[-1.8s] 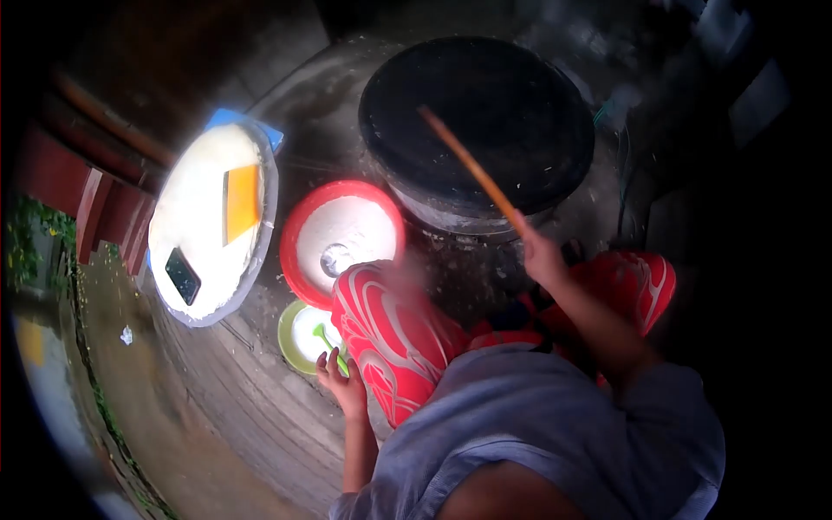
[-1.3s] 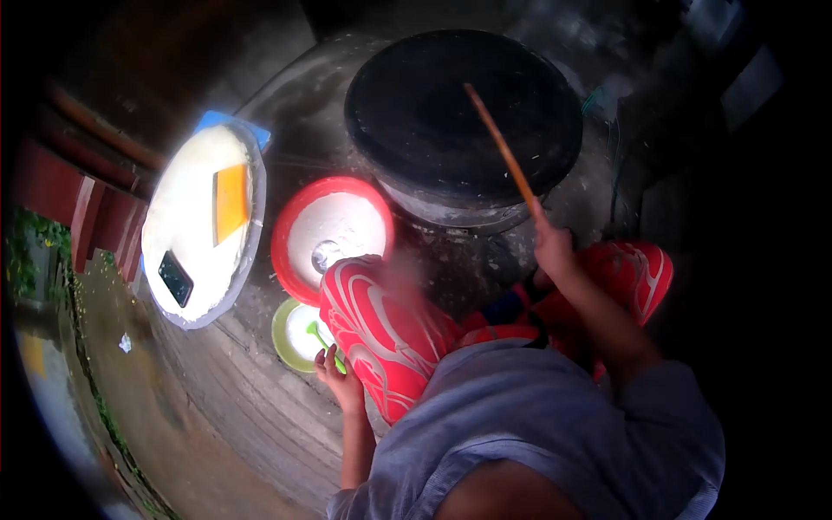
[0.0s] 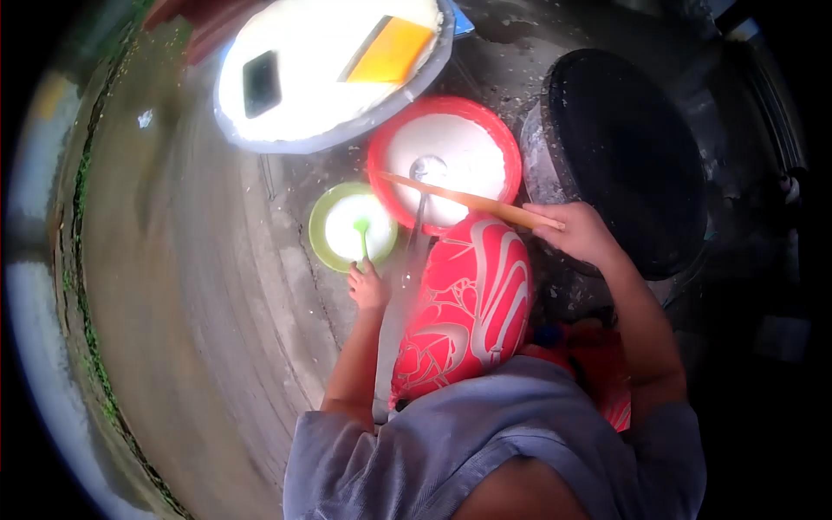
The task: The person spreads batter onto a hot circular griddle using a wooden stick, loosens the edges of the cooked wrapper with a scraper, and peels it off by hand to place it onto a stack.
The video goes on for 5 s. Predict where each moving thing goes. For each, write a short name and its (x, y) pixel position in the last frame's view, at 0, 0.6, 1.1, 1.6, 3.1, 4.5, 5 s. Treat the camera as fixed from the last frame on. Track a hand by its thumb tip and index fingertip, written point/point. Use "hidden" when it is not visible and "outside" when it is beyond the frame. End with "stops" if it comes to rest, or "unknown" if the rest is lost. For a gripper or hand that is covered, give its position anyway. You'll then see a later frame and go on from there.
long flat wooden stick: (474, 201) (389, 213) (393, 203) (452, 189) (598, 197) (596, 211) (596, 208)
green plastic spoon: (364, 242) (359, 243) (345, 244) (350, 241) (428, 235) stops
metal ladle: (420, 212) (420, 212) (420, 212) (420, 212) (431, 200) (452, 203) (452, 197)
left hand: (386, 274)/(364, 260) (374, 281)/(376, 287) (360, 274)/(364, 277) (378, 269)/(367, 266) (405, 226)/(401, 226) (428, 225)/(421, 230) (435, 221)/(427, 224)
right hand: (538, 230)/(530, 207) (428, 214)/(421, 205) (435, 203)/(421, 201) (525, 211)/(510, 197) (644, 276)/(644, 253) (635, 280)/(636, 256) (635, 279)/(636, 254)

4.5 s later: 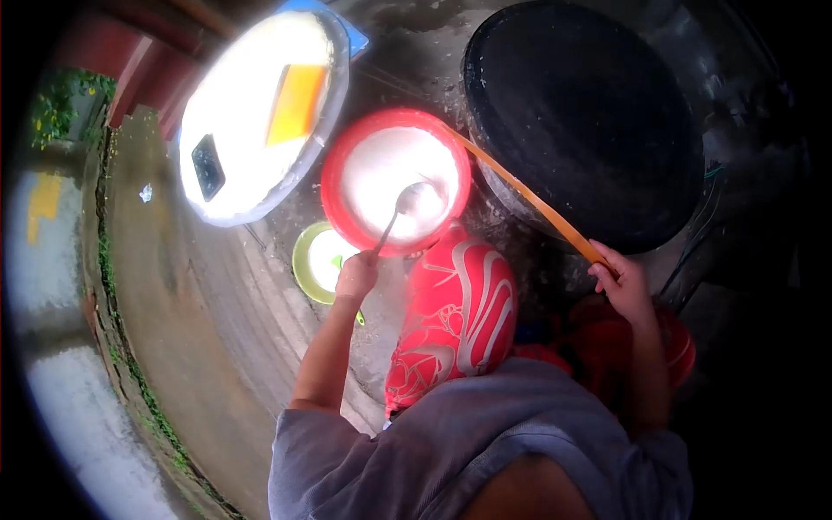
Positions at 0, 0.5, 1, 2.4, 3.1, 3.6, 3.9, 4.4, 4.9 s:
long flat wooden stick: (533, 199) (530, 197) (530, 200) (525, 187) (539, 190) (547, 179) (563, 193) (548, 208) (571, 174)
metal ladle: (390, 227) (395, 219) (401, 220) (363, 244) (390, 245) (345, 258) (373, 232) (361, 259) (370, 142)
left hand: (375, 253)/(374, 257) (386, 244)/(383, 248) (388, 241)/(400, 244) (351, 274)/(364, 276) (385, 260)/(397, 260) (335, 306)/(354, 302) (360, 268)/(379, 264) (351, 295)/(367, 294) (341, 208)/(376, 193)
right hand: (596, 268)/(593, 239) (595, 267)/(591, 238) (592, 269)/(590, 238) (596, 266)/(592, 239) (605, 276)/(601, 268) (615, 279)/(608, 262) (602, 293)/(604, 280) (590, 291)/(589, 280) (609, 268)/(613, 237)

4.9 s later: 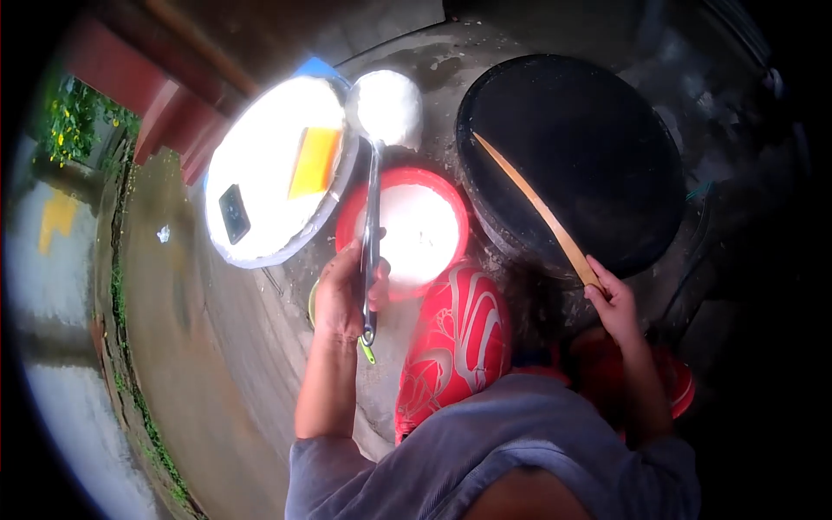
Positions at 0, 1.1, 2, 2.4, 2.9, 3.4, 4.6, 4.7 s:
long flat wooden stick: (546, 212) (540, 162) (520, 144) (539, 117) (542, 109) (571, 100) (582, 115) (577, 109)
metal ladle: (374, 195) (481, 147) (457, 75) (411, 212) (402, 259) (408, 254) stops
left hand: (353, 243)/(380, 234) (487, 171)/(486, 159) (444, 93)/(470, 80) (399, 238)/(417, 225) (396, 275)/(409, 267) stops
right hand: (588, 290)/(589, 262) (578, 214)/(573, 191) (560, 195)/(553, 167) (578, 169)/(571, 144) (563, 156)/(565, 133) (592, 148)/(593, 127) (594, 166)/(607, 140) (587, 161)/(593, 133)

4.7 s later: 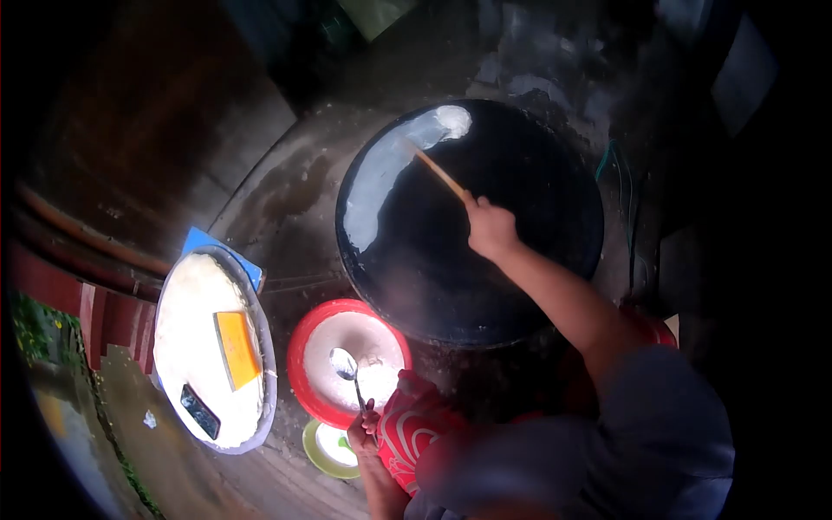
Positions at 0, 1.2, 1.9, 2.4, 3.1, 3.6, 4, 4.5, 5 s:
long flat wooden stick: (445, 178) (523, 137) (538, 145) (499, 171) (470, 179) (456, 217) (451, 224) (462, 246) (434, 299)
metal ladle: (358, 390) (338, 408) (353, 393) (341, 397) (339, 396) (340, 401) (338, 402) (340, 410) (333, 420)
left hand: (360, 410)/(369, 400) (334, 425)/(343, 410) (351, 406)/(364, 394) (340, 410)/(355, 401) (337, 411)/(352, 401) (337, 412)/(353, 403) (336, 414)/(351, 404) (337, 421)/(352, 412) (333, 434)/(349, 425)
right hand: (478, 226)/(472, 192) (562, 192)/(554, 176) (563, 177)/(552, 170) (532, 203)/(523, 193) (507, 199)/(499, 193) (510, 233)/(498, 226) (506, 236)/(495, 230) (509, 269)/(499, 261) (483, 368)/(482, 345)

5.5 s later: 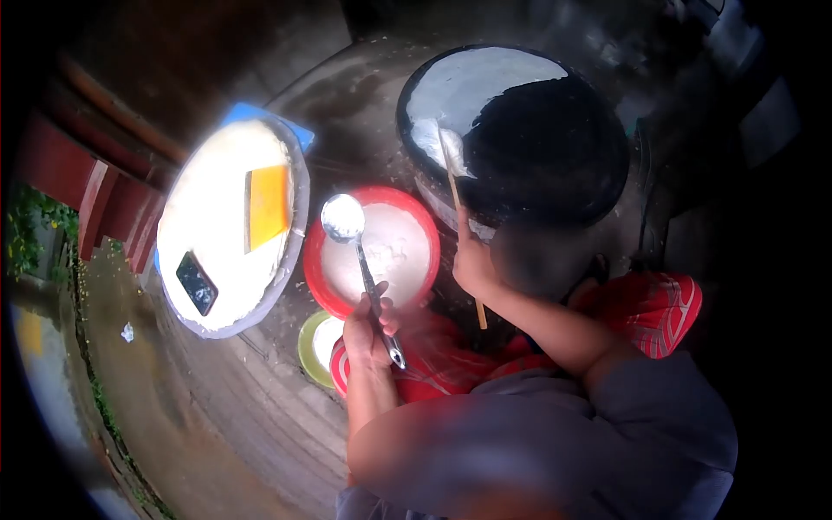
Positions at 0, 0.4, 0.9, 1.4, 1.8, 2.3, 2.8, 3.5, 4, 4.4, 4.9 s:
long flat wooden stick: (459, 208) (472, 226) (467, 219) (529, 234) (562, 229) (550, 222) (589, 210) (626, 139) (610, 138) (609, 110) (606, 97)
metal ladle: (365, 276) (366, 281) (369, 284) (375, 282) (379, 277) (388, 264) (387, 255) (389, 247) (388, 237) (390, 230) (398, 219)
left hand: (363, 294)/(383, 284) (361, 299)/(382, 290) (363, 299)/(383, 291) (367, 294)/(389, 289) (372, 288)/(391, 283) (380, 276)/(402, 270) (381, 268)/(400, 262) (385, 254)/(401, 249) (385, 244)/(398, 242) (385, 241)/(401, 238) (391, 234)/(409, 231)
right hand: (459, 245)/(466, 209) (470, 273)/(482, 226) (469, 259)/(477, 219) (525, 278)/(540, 235) (559, 277)/(566, 239) (572, 259)/(576, 231) (621, 250)/(616, 230) (645, 181)/(641, 161) (644, 168)/(637, 150) (645, 144)/(634, 123) (625, 124)/(619, 112)

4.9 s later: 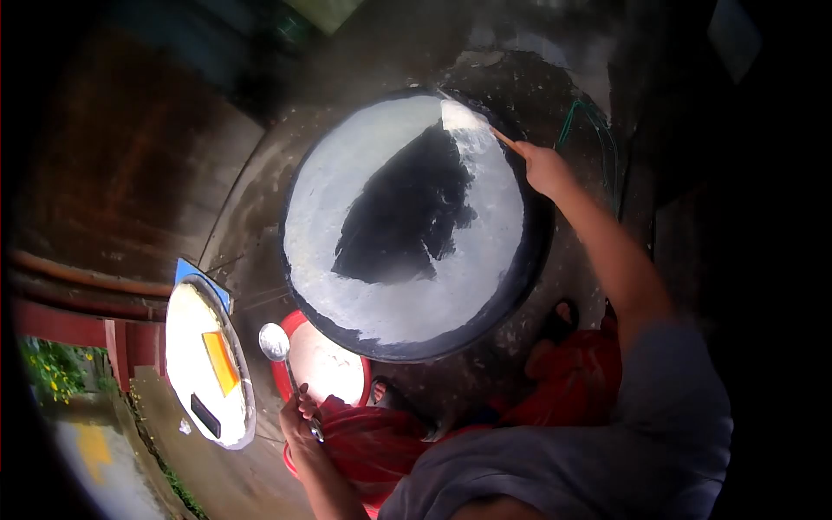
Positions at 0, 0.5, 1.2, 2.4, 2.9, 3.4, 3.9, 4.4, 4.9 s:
long flat wooden stick: (491, 130) (472, 151) (428, 187) (381, 275) (370, 295) (419, 261) (407, 294) (497, 223) (529, 213)
metal ladle: (291, 378) (294, 386) (295, 396) hidden (294, 405) (296, 401) stops
right hand: (529, 158)/(518, 141) (501, 187)/(491, 170) (463, 213)/(459, 204) (429, 275)/(419, 267) (418, 325)/(404, 307) (461, 306)/(453, 281) (455, 343)/(449, 320) (522, 268)/(519, 250) (559, 244)/(549, 231)

